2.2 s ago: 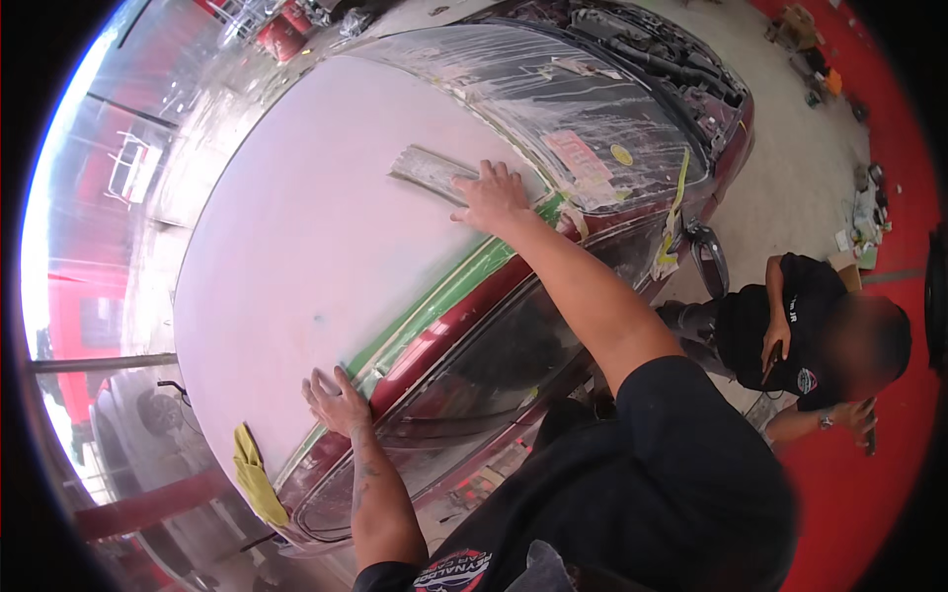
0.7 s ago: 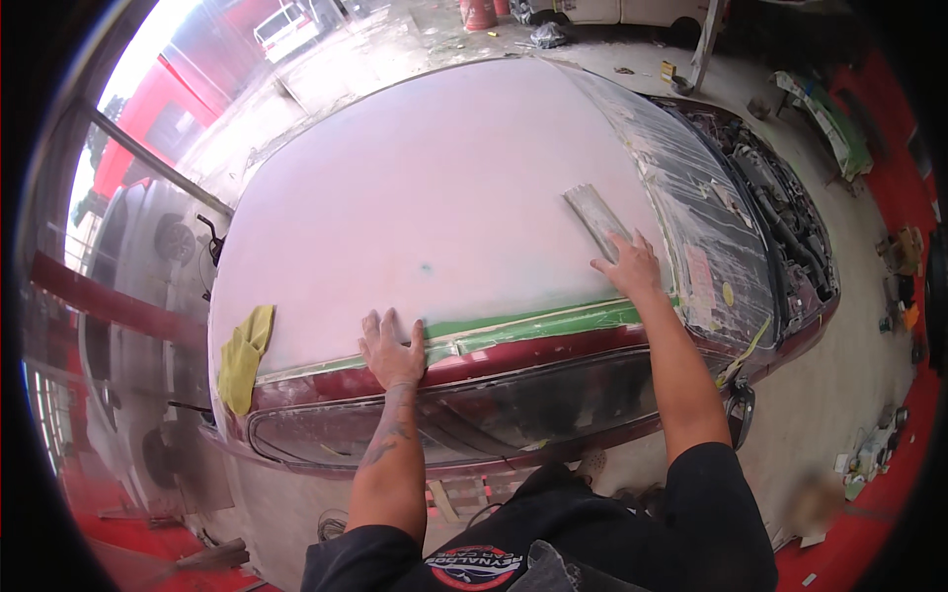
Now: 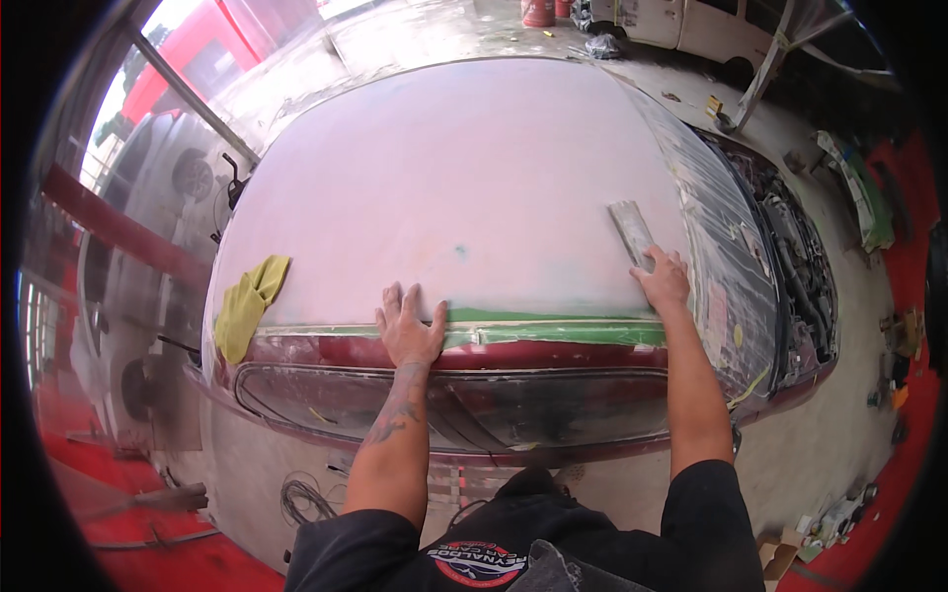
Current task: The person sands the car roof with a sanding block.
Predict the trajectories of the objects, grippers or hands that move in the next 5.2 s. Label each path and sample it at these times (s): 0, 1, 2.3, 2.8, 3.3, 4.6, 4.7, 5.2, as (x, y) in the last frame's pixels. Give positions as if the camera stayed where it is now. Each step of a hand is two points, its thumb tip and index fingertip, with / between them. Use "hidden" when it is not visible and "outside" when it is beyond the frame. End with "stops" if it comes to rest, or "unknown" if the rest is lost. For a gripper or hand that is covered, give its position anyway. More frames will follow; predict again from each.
gray rectangular sanding block: (638, 243) (591, 242) (552, 251) (438, 161) (416, 209) (418, 199) (433, 239) (402, 151)
left hand: (442, 306)/(413, 287) (452, 306)/(421, 287) (365, 323)/(337, 300) (361, 321)/(336, 299) (363, 324)/(335, 302) (368, 318)/(343, 299) stops
right hand: (632, 276)/(646, 256) (595, 267)/(601, 251) (566, 275)/(565, 256) (444, 176)/(433, 160) (432, 223)/(411, 211) (428, 215)/(411, 198) (452, 261)/(429, 242) (406, 164)/(394, 152)

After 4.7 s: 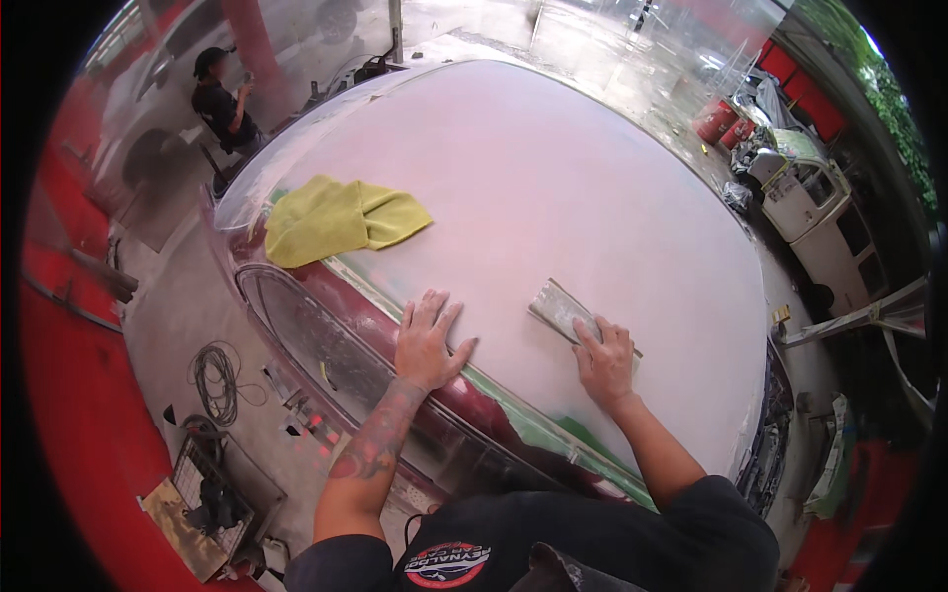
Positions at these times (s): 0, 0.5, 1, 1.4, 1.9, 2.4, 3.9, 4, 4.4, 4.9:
gray rectangular sanding block: (579, 323) (600, 206) (578, 378) (601, 203) (573, 376) (590, 196) (577, 222) (580, 205) (547, 280) (577, 206)
right hand: (578, 353)/(576, 324) (594, 222)/(592, 200) (579, 398)/(574, 371) (593, 215)/(593, 197) (577, 396)/(570, 371) (583, 208)/(584, 190) (567, 256)/(564, 231) (573, 229)/(572, 207) (544, 305)/(541, 276) (572, 222)/(572, 201)

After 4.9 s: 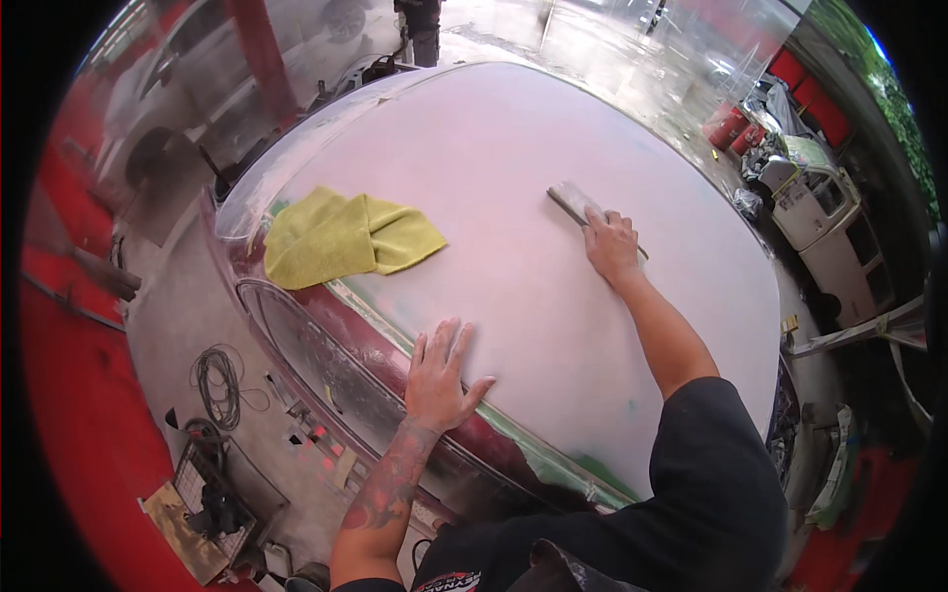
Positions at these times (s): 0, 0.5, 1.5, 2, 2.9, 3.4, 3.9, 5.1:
gray rectangular sanding block: (592, 219) (561, 395) (582, 402) (618, 235) (678, 299) (680, 371) (680, 366) (658, 442)
left hand: (491, 380)/(468, 325) (484, 365)/(464, 315) (481, 373)/(463, 321) (475, 377)/(460, 325) (464, 371)/(449, 323) (455, 371)/(438, 325) (452, 366)/(438, 324) (450, 365)/(433, 322)
right hand: (587, 236)/(587, 213) (562, 409)/(558, 380) (590, 419)/(581, 394) (618, 255)/(620, 232) (673, 320)/(680, 299) (680, 391)/(682, 369) (674, 388)/(680, 364) (660, 460)/(665, 436)

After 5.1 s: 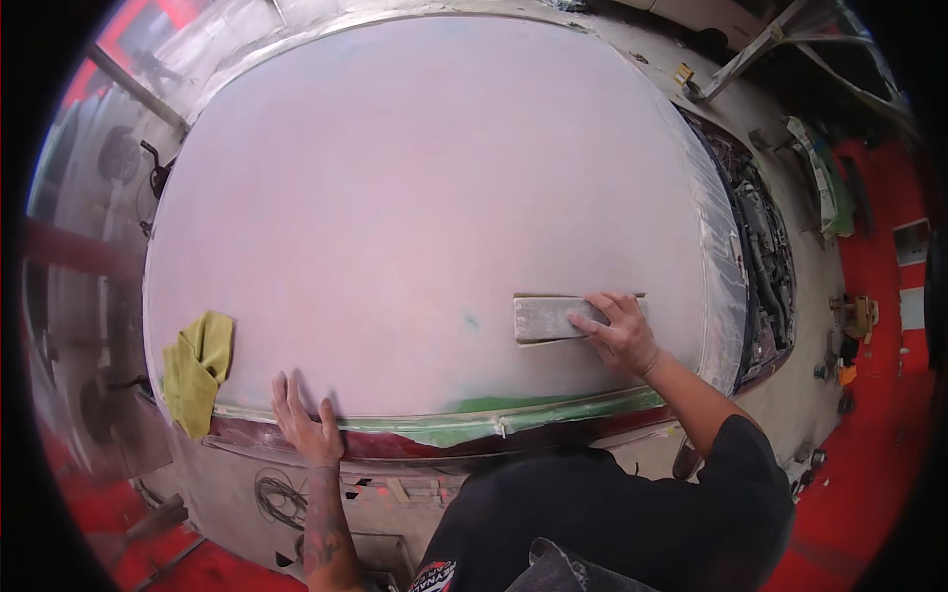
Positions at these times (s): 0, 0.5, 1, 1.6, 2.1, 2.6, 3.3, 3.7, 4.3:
gray rectangular sanding block: (572, 317) (487, 145) (489, 236) (466, 315) (365, 132) (443, 364) (413, 232) (473, 238) (544, 309)
right hand: (591, 331)/(571, 309) (493, 168)/(480, 146) (510, 253)/(484, 235) (486, 334)/(458, 316) (375, 155)/(359, 138) (461, 372)/(427, 359) (437, 252)/(409, 235) (498, 255)/(470, 240) (561, 328)/(541, 310)

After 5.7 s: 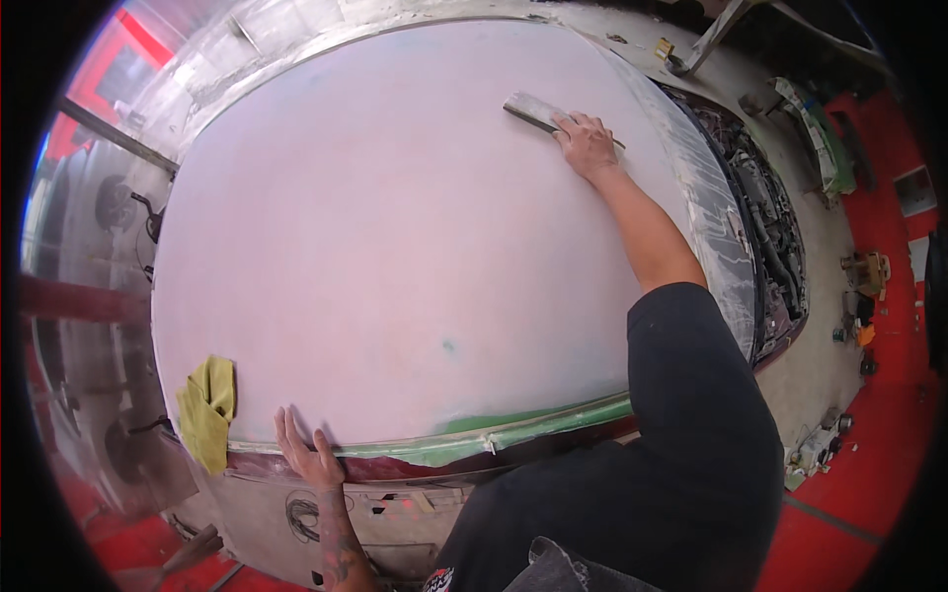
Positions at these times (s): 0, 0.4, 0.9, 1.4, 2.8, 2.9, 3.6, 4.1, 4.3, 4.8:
gray rectangular sanding block: (558, 123) (581, 318) (594, 152) (622, 278) (632, 153) (625, 179) (605, 122) (544, 304) (569, 139) (526, 308)
left hand: (316, 430)/(285, 411) (309, 416)/(278, 398) (380, 427)/(329, 403) (368, 417)/(324, 396) (371, 421)/(331, 400) (371, 418)/(330, 398) (380, 422)/(335, 402) (381, 417)/(335, 399) (386, 423)/(339, 404) (385, 415)/(338, 394)
right hand: (557, 144)/(551, 123) (591, 333)/(579, 310) (596, 172)/(591, 150) (624, 304)/(624, 270) (628, 172)/(634, 153) (619, 204)/(623, 179) (602, 140)/(604, 121) (562, 325)/(544, 296) (572, 164)/(568, 139) (549, 326)/(532, 292)

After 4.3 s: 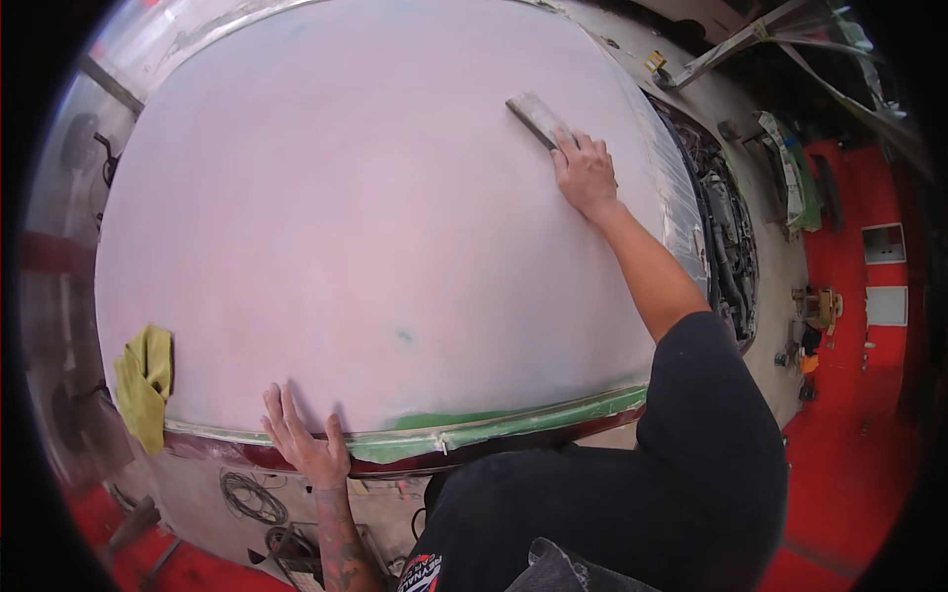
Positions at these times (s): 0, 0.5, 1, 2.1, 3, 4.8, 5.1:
gray rectangular sanding block: (555, 135) (488, 304) (551, 92) (572, 254) (588, 293) (571, 292) (596, 121)
left hand: (331, 414)/(281, 389) (329, 404)/(280, 379) (336, 410)/(286, 386) (324, 401)/(281, 376) (315, 401)/(275, 379) (313, 408)/(274, 384) (324, 411)/(283, 386)
right hand: (554, 160)/(554, 134) (508, 324)/(496, 288) (545, 115)/(552, 95) (574, 287)/(573, 255) (587, 315)/(597, 284) (568, 326)/(575, 291) (587, 141)/(595, 124)

